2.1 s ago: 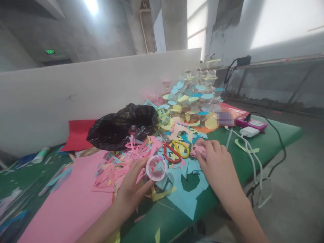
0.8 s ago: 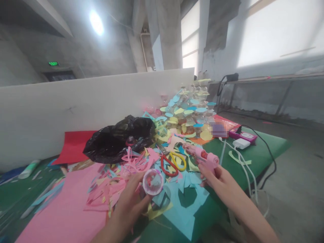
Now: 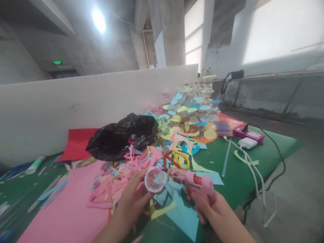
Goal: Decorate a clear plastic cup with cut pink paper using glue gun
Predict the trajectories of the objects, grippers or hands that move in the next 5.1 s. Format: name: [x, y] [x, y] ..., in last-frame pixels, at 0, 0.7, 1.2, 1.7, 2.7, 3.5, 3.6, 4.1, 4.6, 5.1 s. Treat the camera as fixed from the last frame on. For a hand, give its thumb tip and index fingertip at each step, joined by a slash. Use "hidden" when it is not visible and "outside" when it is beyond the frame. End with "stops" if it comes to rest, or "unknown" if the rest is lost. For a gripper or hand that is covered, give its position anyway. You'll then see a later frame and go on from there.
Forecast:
clear plastic cup: [155, 180] [157, 180] [158, 181] [158, 176] [165, 170] [165, 170] [165, 170] hidden hidden hidden
pink glue gun: [196, 183] [197, 183] [198, 183] [204, 181] [286, 179] outside [319, 177] [282, 156] [208, 138] [200, 141]
long translucent glue stick: [226, 158] [226, 158] [226, 158] [226, 158] [226, 158] [226, 158] [230, 152] [200, 133] [197, 179] [195, 178]
right hand: [188, 189]/[188, 201] [187, 191]/[191, 206] [186, 194]/[190, 205] [196, 187]/[189, 196] [259, 179]/[248, 188] [295, 174]/[282, 176] [292, 174]/[280, 179] [264, 159]/[257, 161] [211, 148]/[211, 136] [211, 152]/[204, 138]

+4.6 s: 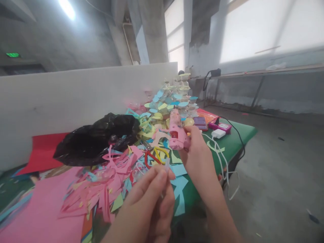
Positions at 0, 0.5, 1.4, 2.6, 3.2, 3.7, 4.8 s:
clear plastic cup: hidden hidden hidden hidden hidden [139, 174] [127, 172]
pink glue gun: [177, 134] [171, 137] [169, 141] [173, 145] [171, 143] [172, 150] [152, 161]
long translucent glue stick: [166, 172] [166, 171] [162, 175] [169, 178] [182, 196] [231, 181] [214, 170]
left hand: [168, 167]/[171, 179] [172, 164]/[175, 179] [168, 160]/[169, 173] [177, 173]/[181, 186] [146, 155]/[147, 156] [144, 180]/[139, 169] [131, 176]/[130, 167]
right hand: [179, 142]/[180, 131] [180, 146]/[174, 134] [177, 149]/[173, 134] [177, 152]/[175, 137] [173, 150]/[172, 145] [166, 154]/[169, 161] [146, 169]/[160, 182]

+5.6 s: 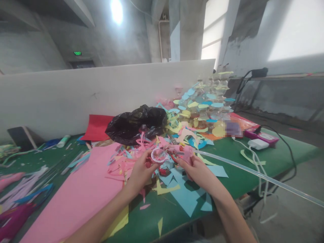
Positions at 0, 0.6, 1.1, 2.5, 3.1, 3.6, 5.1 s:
clear plastic cup: [158, 156] [153, 152] [151, 151] [154, 150] [154, 150] [154, 150] [156, 151]
pink glue gun: [182, 153] [185, 152] [182, 154] [180, 157] [180, 157] [181, 157] [190, 148]
long translucent glue stick: [253, 173] [251, 176] [243, 175] [246, 171] [245, 171] [245, 169] [253, 175]
left hand: [160, 161]/[158, 153] [155, 156]/[152, 149] [154, 155]/[150, 148] [155, 156]/[155, 149] stops
right hand: [176, 158]/[187, 170] [178, 158]/[189, 171] [177, 160]/[185, 172] [175, 165]/[186, 177] [174, 165]/[183, 178] [175, 165]/[187, 178] [184, 153]/[192, 167]

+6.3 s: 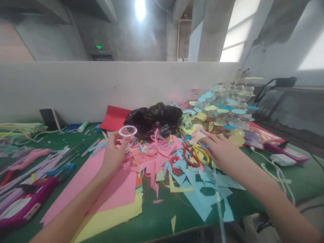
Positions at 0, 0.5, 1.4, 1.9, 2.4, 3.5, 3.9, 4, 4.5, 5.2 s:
clear plastic cup: [128, 133] [126, 132] [165, 156] [173, 156] [177, 160] [174, 160] hidden hidden hidden hidden
pink paper square: hidden [120, 144] [120, 144] [120, 144] [123, 142] [179, 148] [175, 147] [176, 147] [177, 148] [179, 153]
left hand: [130, 135]/[127, 133] [129, 135]/[125, 132] [168, 160]/[167, 153] [155, 154]/[154, 153] [125, 149]/[121, 143] [161, 154]/[175, 144] [166, 162]/[179, 152] [168, 163]/[180, 153] [167, 164]/[181, 153] [171, 179]/[170, 141]
right hand: [203, 148]/[200, 147] [166, 185]/[170, 188] [163, 166]/[162, 161] [171, 164]/[175, 168] [176, 168]/[177, 166] [167, 165]/[168, 163] [167, 166]/[167, 162] [167, 166]/[166, 161] [168, 164]/[165, 159] [168, 169]/[164, 160]

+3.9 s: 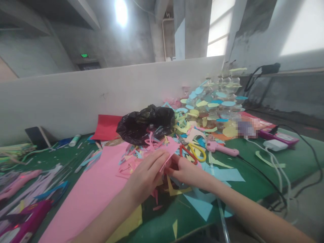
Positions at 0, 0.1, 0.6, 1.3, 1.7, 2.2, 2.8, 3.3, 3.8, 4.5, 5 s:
pink paper square: [165, 153] [166, 152] [167, 153] [169, 159] [172, 156] [182, 142] [165, 182] [162, 190] stops
left hand: [161, 167]/[172, 155] [163, 168]/[174, 156] [162, 170]/[174, 156] [167, 185]/[162, 146] [164, 176]/[163, 151] [150, 162]/[147, 142] [139, 152]/[140, 145] [136, 153]/[139, 147] [131, 150]/[136, 146] [128, 147]/[133, 143] [126, 149]/[132, 146]
right hand: [164, 170]/[164, 166] [164, 170]/[162, 165] [164, 168]/[161, 163] [165, 174]/[160, 164] [170, 169]/[165, 165] [187, 150]/[178, 141] [171, 173]/[164, 173] [144, 168]/[140, 156] [143, 173]/[140, 161] [142, 175]/[140, 163] [150, 150]/[150, 135]

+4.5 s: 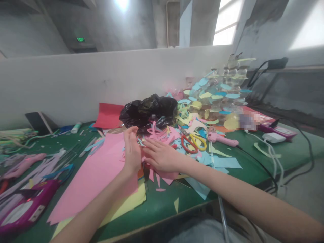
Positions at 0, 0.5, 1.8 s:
clear plastic cup: hidden [169, 162] [164, 142]
pink paper square: [167, 174] [167, 174] [158, 142]
left hand: [132, 132]/[137, 129] [130, 134]/[136, 132] [142, 132]/[145, 132]
right hand: [145, 159]/[142, 149] [154, 135]/[154, 123] [163, 148]/[157, 137]

